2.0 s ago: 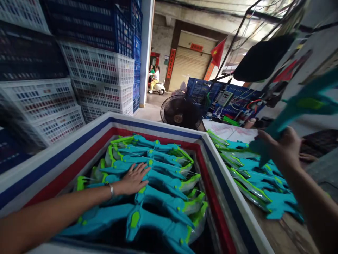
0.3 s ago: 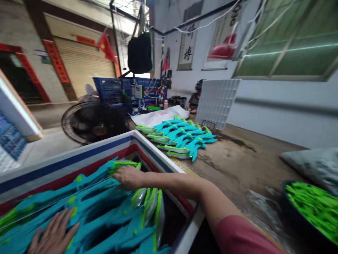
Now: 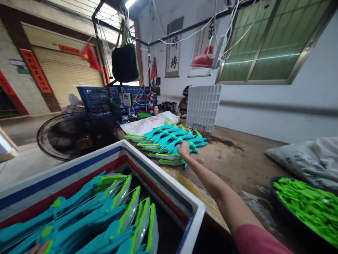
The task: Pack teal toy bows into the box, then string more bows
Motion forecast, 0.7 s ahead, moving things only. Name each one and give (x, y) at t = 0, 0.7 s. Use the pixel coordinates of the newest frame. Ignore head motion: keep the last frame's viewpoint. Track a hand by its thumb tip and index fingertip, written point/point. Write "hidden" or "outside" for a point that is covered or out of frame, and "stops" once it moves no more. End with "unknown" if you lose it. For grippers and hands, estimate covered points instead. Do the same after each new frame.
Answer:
teal and green toy bow: (189, 147) (198, 133)
right hand: (175, 146)/(177, 144) (189, 132)/(186, 134)

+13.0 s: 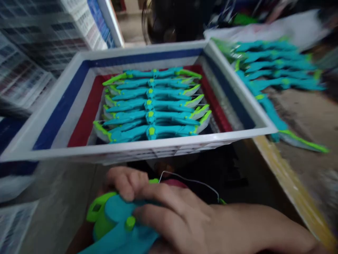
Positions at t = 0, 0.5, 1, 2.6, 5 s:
teal and green toy bow: (121, 229) (144, 196) (156, 180) (151, 127) (149, 116)
teal and green toy bow: (262, 101) (262, 101) (262, 101) (262, 101) outside

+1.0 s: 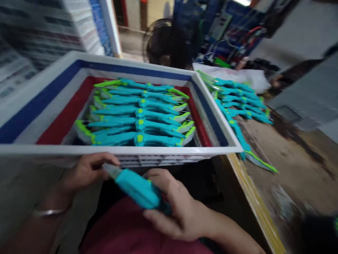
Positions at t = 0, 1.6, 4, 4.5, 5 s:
teal and green toy bow: (140, 189) (141, 135) (140, 124) stops
teal and green toy bow: (232, 124) (232, 124) (292, 125) (312, 95) outside
left hand: (117, 173)/(117, 168) (50, 123)/(59, 117) unknown
right hand: (148, 224)/(143, 187) (154, 133)/(155, 131) (280, 128)/(280, 127) outside/(324, 118) outside/(243, 8)

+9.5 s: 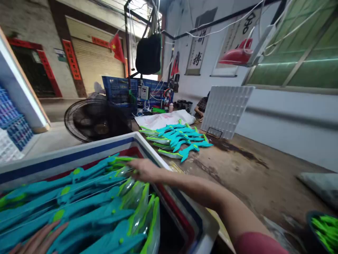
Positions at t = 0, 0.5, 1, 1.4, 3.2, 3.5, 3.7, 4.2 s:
teal and green toy bow: hidden hidden (194, 110) (72, 154) (78, 172) stops

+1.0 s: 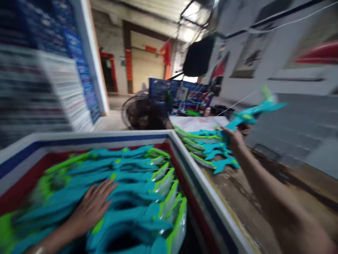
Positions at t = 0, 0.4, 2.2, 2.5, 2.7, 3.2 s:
teal and green toy bow: (244, 119) (124, 137) (124, 151) stops
right hand: (218, 125)/(218, 125) (148, 152)/(147, 148) unknown

